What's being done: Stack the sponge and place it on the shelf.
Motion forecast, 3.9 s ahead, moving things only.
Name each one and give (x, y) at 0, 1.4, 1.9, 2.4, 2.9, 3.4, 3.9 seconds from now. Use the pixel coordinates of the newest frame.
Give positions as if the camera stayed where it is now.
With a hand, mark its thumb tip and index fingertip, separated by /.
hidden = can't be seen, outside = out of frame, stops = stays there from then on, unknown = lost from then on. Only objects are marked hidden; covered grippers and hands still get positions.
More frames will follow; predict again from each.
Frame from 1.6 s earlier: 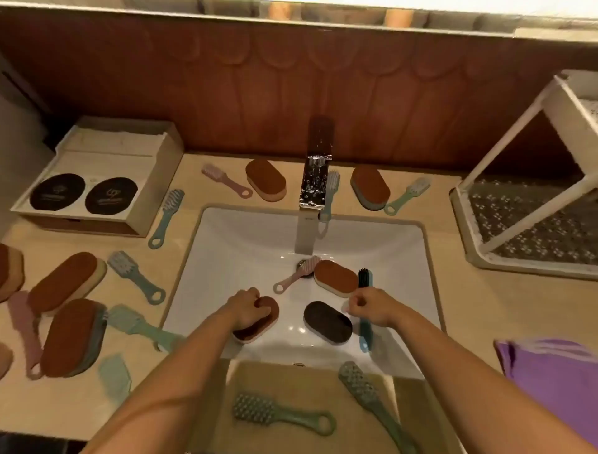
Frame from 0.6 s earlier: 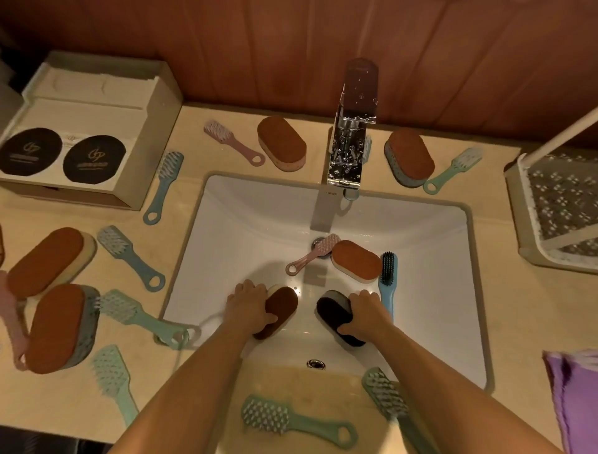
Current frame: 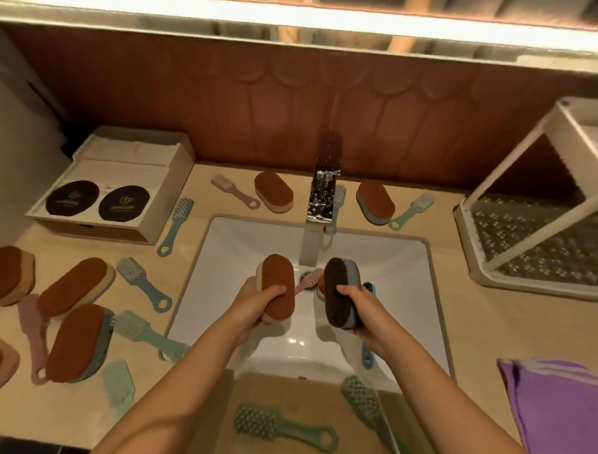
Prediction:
yellow sponge with brown pad: (276, 288) (347, 214) (356, 227) (394, 184) (390, 188) (434, 208) (544, 43)
blue sponge with dark brown pad: (342, 293) (385, 216) (383, 262) (400, 222) (389, 225) (424, 173) (550, 76)
left hand: (286, 284)/(276, 278) (390, 216)/(373, 206) (395, 263)/(397, 232) (410, 238)/(382, 153) (413, 231)/(409, 186) (442, 155)/(426, 149) (577, 46)/(500, 35)
right hand: (334, 285)/(332, 281) (408, 187)/(361, 190) (393, 176)/(380, 159) (428, 169)/(399, 184) (405, 186)/(387, 206) (461, 131)/(417, 160) outside/(575, 41)

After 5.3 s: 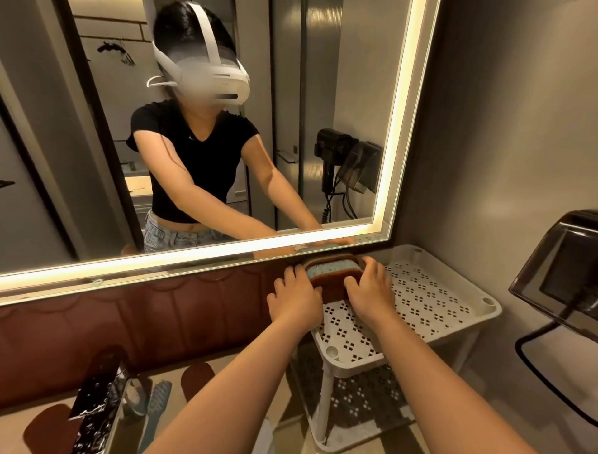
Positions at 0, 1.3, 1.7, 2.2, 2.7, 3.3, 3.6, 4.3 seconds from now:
blue sponge with brown pad: (197, 380) (197, 380) (197, 380) (197, 380) (197, 380) (197, 380) (197, 380) (172, 444)
left hand: (318, 282)/(300, 260) (299, 300)/(291, 286) outside/(162, 420) outside outside outside outside outside
right hand: (346, 274)/(362, 256) (340, 287)/(351, 264) (214, 390)/(211, 370) outside outside outside outside outside/(181, 412)

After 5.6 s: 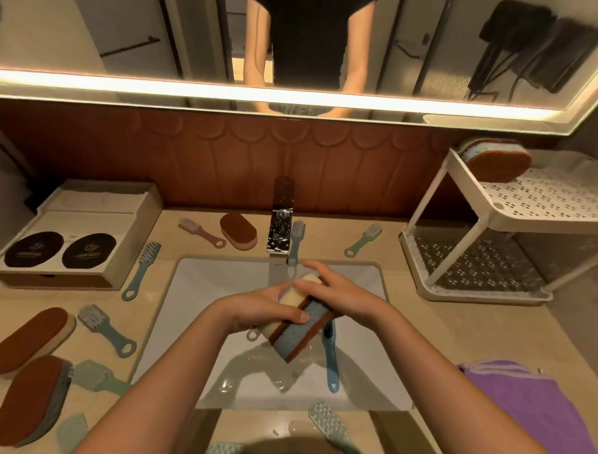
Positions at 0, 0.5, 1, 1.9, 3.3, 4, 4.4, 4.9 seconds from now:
yellow sponge with brown pad: (292, 304) (309, 273) (309, 271) (379, 198) (520, 157) (499, 163) stops
blue sponge with brown pad: (304, 330) (309, 299) (310, 300) (378, 216) (515, 182) (519, 184) stops
left hand: (309, 321)/(313, 291) (319, 290)/(305, 247) (315, 289)/(324, 266) (385, 222)/(361, 184) (512, 177)/(497, 139) (520, 161)/(505, 118) (397, 172)/(388, 151) (190, 207)/(192, 204)
right hand: (293, 278)/(297, 260) (311, 262)/(309, 262) (313, 263)/(303, 266) (395, 205)/(391, 195) (539, 158)/(537, 152) (527, 136)/(528, 129) (420, 152)/(410, 144) (241, 211)/(245, 210)

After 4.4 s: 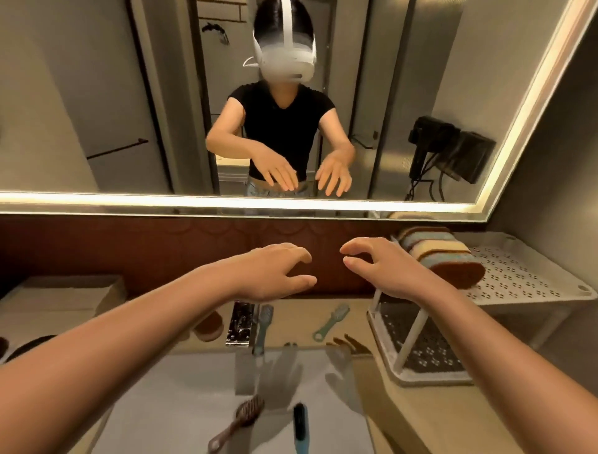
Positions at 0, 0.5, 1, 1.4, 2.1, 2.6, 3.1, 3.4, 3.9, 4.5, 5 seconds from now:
pink sponge with brown pad: (208, 326) (208, 326) (189, 324) (198, 323) (162, 385) (182, 419) (225, 410) (252, 400) (247, 380) (252, 376) (257, 374)
blue sponge with brown pad: outside outside outside outside outside outside (138, 448) (210, 436) (225, 426) (229, 410) (227, 407)
left hand: (318, 278)/(316, 254) (126, 322)/(132, 314) (74, 372)/(73, 373) (76, 400)/(74, 405) outside outside (154, 434)/(145, 423) (224, 423)/(215, 406) (236, 385)/(242, 378) (237, 376)/(236, 369) (228, 368)/(233, 366)
right hand: (340, 256)/(335, 246) (182, 319)/(189, 315) (176, 335)/(189, 318) (176, 332)/(201, 311) (125, 404)/(152, 380) (143, 451)/(168, 411) (190, 430)/(217, 389) (240, 414)/(248, 374) (250, 406)/(241, 371) (248, 388)/(253, 358) (262, 392)/(255, 380)

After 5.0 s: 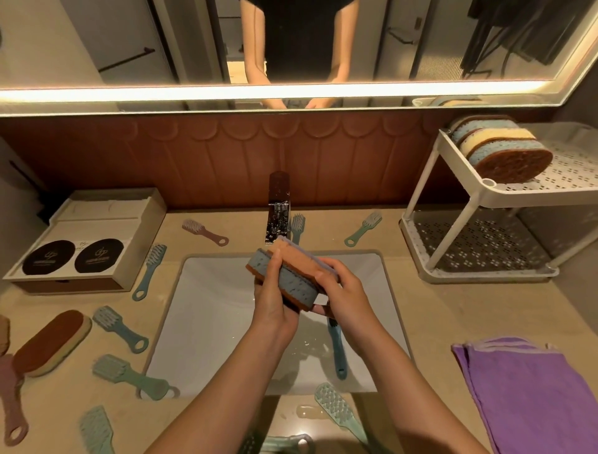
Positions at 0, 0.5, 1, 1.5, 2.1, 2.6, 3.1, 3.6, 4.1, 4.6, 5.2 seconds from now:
pink sponge with brown pad: (305, 262) (303, 258) (313, 250) (320, 260) (331, 242) (359, 203) (469, 109) outside (595, 106) (549, 112) (545, 115)
blue sponge with brown pad: (284, 280) (288, 281) (308, 275) (319, 285) (329, 269) (363, 229) (473, 145) outside (584, 133) (551, 131) (549, 133)
left hand: (282, 248)/(282, 255) (289, 256)/(287, 260) (305, 248)/(279, 244) (317, 248)/(316, 255) (318, 242)/(326, 256) (361, 227)/(345, 211) (460, 157)/(436, 110) outside (540, 145)/(521, 113) (537, 146)/(517, 116) (536, 148)/(516, 119)
right hand: (315, 270)/(307, 261) (310, 261)/(320, 250) (331, 245)/(332, 251) (329, 248)/(323, 263) (320, 260)/(328, 230) (363, 211)/(369, 196) (489, 135)/(473, 131) outside outside (567, 105)/(562, 121) (573, 116)/(558, 127)

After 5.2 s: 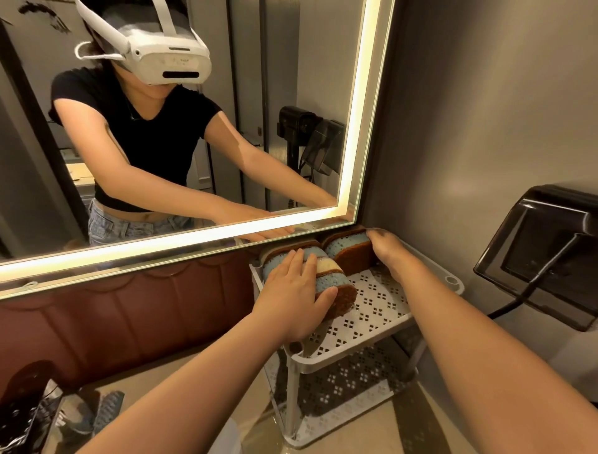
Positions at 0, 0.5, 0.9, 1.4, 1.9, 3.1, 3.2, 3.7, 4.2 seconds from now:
left hand: (337, 284)/(315, 247) (337, 281)/(317, 237) (175, 438)/(186, 396) outside unknown
right hand: (369, 227)/(364, 234) (359, 229)/(370, 213) (221, 361)/(214, 344) outside outside unknown

